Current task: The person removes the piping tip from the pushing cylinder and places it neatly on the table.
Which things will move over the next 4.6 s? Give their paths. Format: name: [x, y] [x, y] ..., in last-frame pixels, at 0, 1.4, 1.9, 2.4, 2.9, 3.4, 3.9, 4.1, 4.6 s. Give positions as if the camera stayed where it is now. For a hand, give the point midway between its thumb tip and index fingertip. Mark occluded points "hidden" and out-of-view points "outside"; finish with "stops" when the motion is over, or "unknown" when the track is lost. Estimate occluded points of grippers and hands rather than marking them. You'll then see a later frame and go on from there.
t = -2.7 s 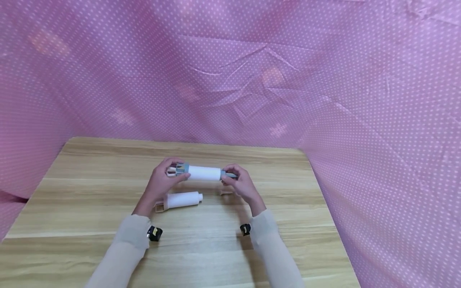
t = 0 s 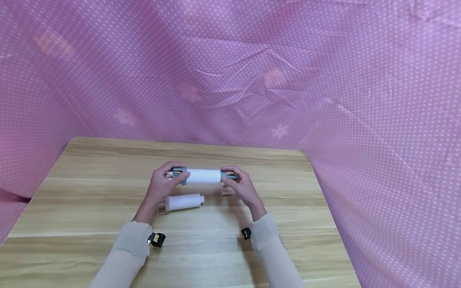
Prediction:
white pushing cylinder with blue collar: [197, 175] [196, 175] [197, 177] [197, 176] [197, 178] [196, 178] [193, 175] [189, 171] [182, 169]
left hand: [184, 170] [183, 171] [183, 172] [183, 172] [183, 173] [184, 173] [178, 170] [176, 166] [170, 163]

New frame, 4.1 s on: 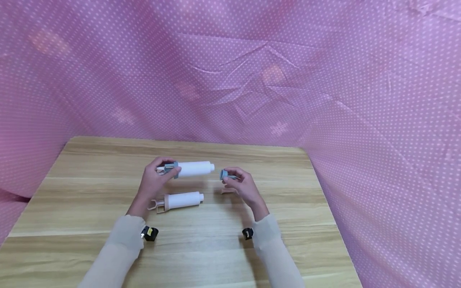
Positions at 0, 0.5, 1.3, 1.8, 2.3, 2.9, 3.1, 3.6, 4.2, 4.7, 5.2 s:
white pushing cylinder with blue collar: [187, 169] [180, 166] [181, 174] [180, 175] [181, 175] [178, 179] stops
blue screw ring: [224, 174] [224, 176] [224, 177] [224, 178] [225, 177] [223, 176] [223, 176] [220, 174] [215, 175] [211, 180] [210, 181]
slender blue piping tip: [233, 177] [233, 179] [233, 180] [233, 181] [233, 181] [232, 179] [232, 179] [229, 176] [224, 178] [220, 182] [219, 182]
left hand: [174, 164] [169, 160] [170, 164] [168, 165] [167, 164] [163, 160] [166, 159] [183, 165] [197, 172] [205, 178] [206, 181]
right hand: [221, 175] [220, 176] [221, 177] [222, 177] [221, 177] [220, 176] [220, 176] [219, 173] [212, 174] [208, 180] [208, 181]

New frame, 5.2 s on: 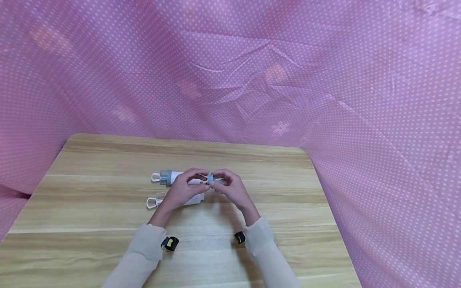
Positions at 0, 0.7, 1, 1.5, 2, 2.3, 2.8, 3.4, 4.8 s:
right hand: [208, 179] [210, 178] [211, 180] [214, 182] [218, 181] [218, 180] [217, 178] [215, 178] [213, 183]

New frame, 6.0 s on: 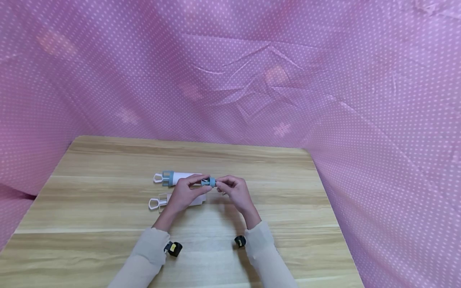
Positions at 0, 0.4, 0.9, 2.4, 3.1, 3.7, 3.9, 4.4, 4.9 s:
blue screw ring: [212, 182] [213, 183] [212, 180] [217, 179] [225, 172] [232, 168] [234, 168] [239, 166] [240, 167]
slender blue piping tip: [206, 182] [207, 184] [206, 182] [210, 182] [213, 175] [213, 171] [213, 169] [214, 167] [221, 166]
left hand: [207, 181] [207, 182] [206, 180] [211, 179] [210, 169] [209, 168] [209, 167] [209, 164] [215, 163]
right hand: [213, 182] [214, 183] [213, 179] [214, 178] [221, 170] [227, 167] [229, 167] [234, 165] [236, 166]

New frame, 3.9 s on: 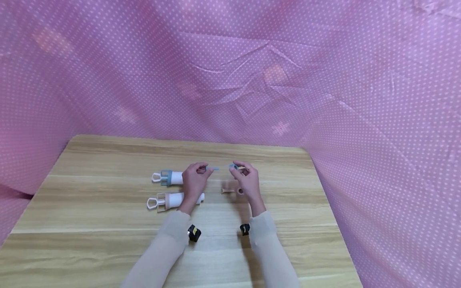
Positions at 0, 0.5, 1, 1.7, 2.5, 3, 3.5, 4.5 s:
blue screw ring: [233, 166] [238, 165] [239, 165] [242, 171] [241, 175] [241, 176] [241, 177] [240, 180]
slender blue piping tip: [212, 168] [212, 165] [219, 165] [229, 170] [229, 175] [229, 177] [229, 179] [230, 181]
left hand: [207, 166] [207, 163] [214, 162] [222, 168] [224, 173] [223, 175] [223, 175] [224, 168]
right hand: [228, 165] [233, 164] [234, 165] [235, 169] [234, 175] [234, 177] [235, 177] [238, 171]

